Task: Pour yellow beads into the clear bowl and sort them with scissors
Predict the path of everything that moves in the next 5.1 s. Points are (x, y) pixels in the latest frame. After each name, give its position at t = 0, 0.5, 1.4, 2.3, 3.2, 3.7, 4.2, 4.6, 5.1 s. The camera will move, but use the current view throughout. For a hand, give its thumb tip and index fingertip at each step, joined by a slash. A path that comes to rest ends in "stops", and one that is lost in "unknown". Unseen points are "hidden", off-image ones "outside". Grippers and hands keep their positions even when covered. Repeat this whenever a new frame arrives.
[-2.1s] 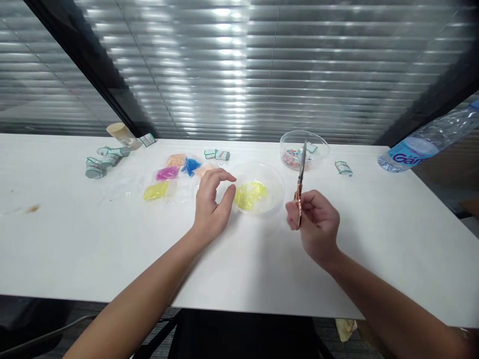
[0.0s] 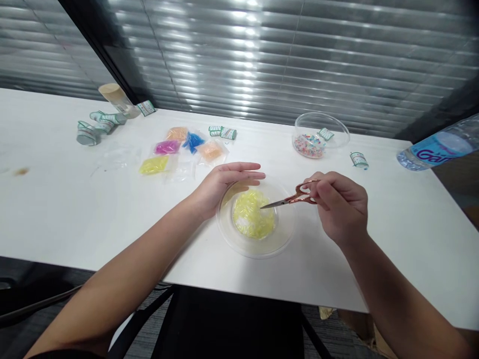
rose-gold scissors: (291, 199) (289, 190) (284, 195) (279, 210) (291, 192) (292, 192) (292, 193) (294, 195) (295, 198)
clear plastic bowl of yellow beads: (257, 214) (259, 213) (261, 218) (260, 218) (267, 214) (270, 213) (270, 213) (270, 215) (271, 217)
left hand: (253, 175)/(261, 167) (253, 175)/(262, 168) (249, 181)/(267, 172) (253, 176)/(270, 170) (255, 176)/(268, 169) (255, 175)/(267, 168) (256, 175)/(268, 168) (256, 176)/(269, 169) (259, 178)/(271, 172)
right hand: (315, 184)/(310, 197) (308, 189)/(301, 192) (300, 195)/(294, 198) (289, 216)/(281, 217) (314, 180)/(305, 183) (315, 180)/(307, 185) (316, 181)/(310, 192) (320, 183)/(318, 199) (320, 186)/(322, 205)

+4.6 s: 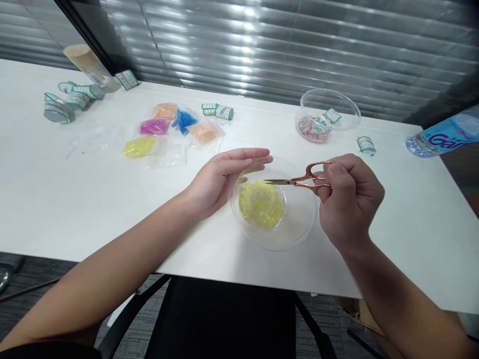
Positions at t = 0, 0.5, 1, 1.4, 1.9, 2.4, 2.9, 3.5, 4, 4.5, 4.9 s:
rose-gold scissors: (298, 182) (298, 185) (299, 185) (298, 185) (298, 186) (298, 186) (297, 188) (297, 188) (297, 189) (308, 189) (317, 190)
left hand: (255, 159)/(270, 152) (258, 162)/(272, 155) (258, 163)/(272, 156) (259, 162)/(272, 156) (259, 162)/(273, 156) (258, 164)/(273, 157) (259, 164)/(274, 158) (260, 165)/(274, 157) (259, 163)/(271, 156) (260, 175)/(267, 159) (265, 198)/(268, 183)
right hand: (329, 167)/(325, 186) (329, 171)/(330, 193) (327, 171)/(333, 192) (327, 173)/(332, 195) (327, 173)/(332, 196) (329, 173)/(332, 196) (322, 177)/(324, 200) (321, 178)/(325, 201) (322, 182)/(324, 204) (347, 186)/(356, 210) (369, 178)/(375, 209)

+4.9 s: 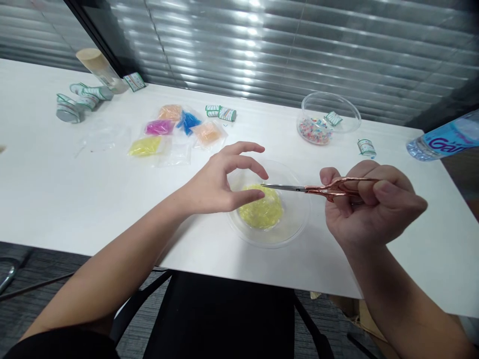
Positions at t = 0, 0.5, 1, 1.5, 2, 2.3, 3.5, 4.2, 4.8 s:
rose-gold scissors: (315, 189) (317, 190) (314, 192) (314, 194) (313, 199) (312, 204) (313, 200) (311, 205) (311, 201)
right hand: (364, 179)/(370, 208) (369, 181)/(370, 208) (365, 187)/(367, 211) (367, 190)/(368, 216) (378, 211)/(375, 233) (380, 234)/(380, 249) (389, 216)/(368, 238) (366, 231)/(378, 247) (366, 211)/(366, 233)

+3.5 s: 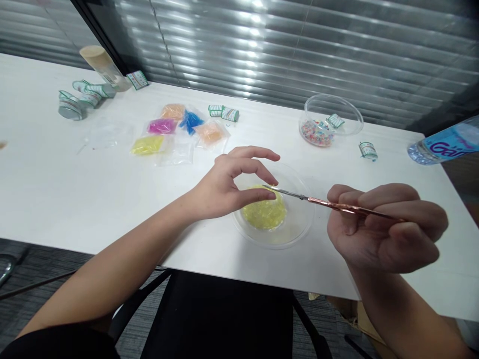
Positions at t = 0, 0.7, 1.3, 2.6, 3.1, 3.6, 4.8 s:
rose-gold scissors: (317, 201) (315, 207) (315, 202) (304, 202) (298, 211) (291, 219) (289, 218)
left hand: (275, 198)/(277, 188) (276, 199)/(277, 191) (276, 196)/(276, 191) (269, 178)/(259, 175) (268, 180)/(259, 178) (267, 182)/(252, 180) (269, 186)/(259, 183)
right hand: (394, 219)/(372, 240) (370, 234)/(382, 249) (370, 214)/(370, 236) (327, 163)/(325, 184) (315, 182)/(314, 204) (302, 190)/(305, 214) (307, 190)/(308, 220)

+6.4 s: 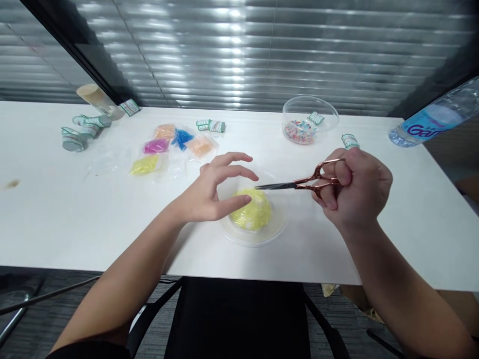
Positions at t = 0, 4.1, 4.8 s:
left hand: (249, 200)/(258, 184) (254, 191)/(256, 186) (255, 193)/(258, 187)

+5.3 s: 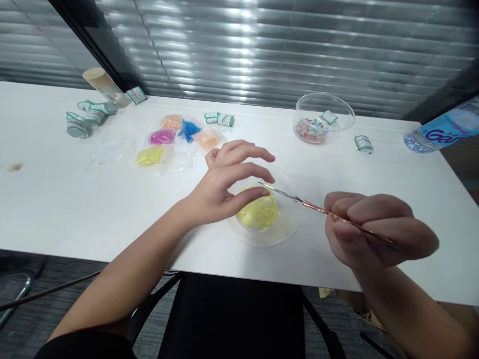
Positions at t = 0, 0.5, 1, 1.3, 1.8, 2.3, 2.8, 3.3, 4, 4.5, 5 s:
rose-gold scissors: (311, 205) (310, 201) (309, 200) (307, 200) (295, 196) (289, 201) (288, 202) (257, 198) (253, 199) (253, 202) (261, 193)
left hand: (268, 192)/(270, 186) (269, 194)/(269, 189) (268, 192)/(268, 191) (265, 188)/(266, 190) (261, 180)/(257, 183) (258, 177)/(250, 181) (253, 178)/(259, 174) (256, 182)/(254, 177) (258, 180)/(247, 181) (255, 168)/(248, 179) (252, 157)/(258, 167)
right hand: (324, 229)/(357, 249) (336, 203)/(360, 233) (337, 199)/(362, 230) (334, 197)/(361, 229) (307, 190)/(339, 216) (314, 191)/(309, 212) (312, 192)/(308, 213) (244, 186)/(266, 203) (242, 185)/(264, 203) (251, 188)/(280, 200) (264, 171)/(287, 193)

